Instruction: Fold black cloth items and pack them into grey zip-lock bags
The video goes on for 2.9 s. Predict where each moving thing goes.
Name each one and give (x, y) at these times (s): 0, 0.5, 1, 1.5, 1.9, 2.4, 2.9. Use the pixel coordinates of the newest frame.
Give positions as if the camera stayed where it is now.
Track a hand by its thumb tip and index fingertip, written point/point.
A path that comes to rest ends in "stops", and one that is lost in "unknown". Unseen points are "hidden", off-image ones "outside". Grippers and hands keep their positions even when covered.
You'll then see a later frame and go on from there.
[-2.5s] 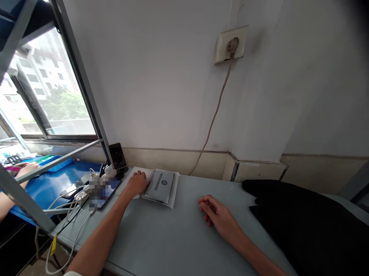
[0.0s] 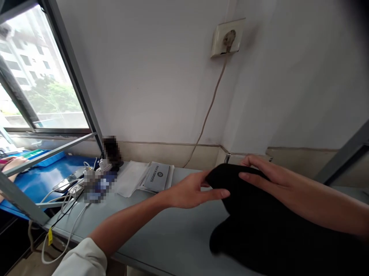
black cloth piece: (262, 219) (213, 215) (216, 216) (210, 218) (212, 217) (209, 204) (204, 202)
left hand: (231, 195)/(228, 178) (191, 167)/(190, 164) (214, 255)/(207, 211) (194, 175)/(192, 171) (197, 203)/(198, 196) (199, 213)/(198, 203) (198, 230)/(197, 209)
right hand: (239, 173)/(240, 169) (208, 170)/(205, 162) (212, 189)/(211, 177) (211, 177)/(214, 176) (227, 202)/(226, 197) (215, 201)/(209, 193) (214, 226)/(207, 208)

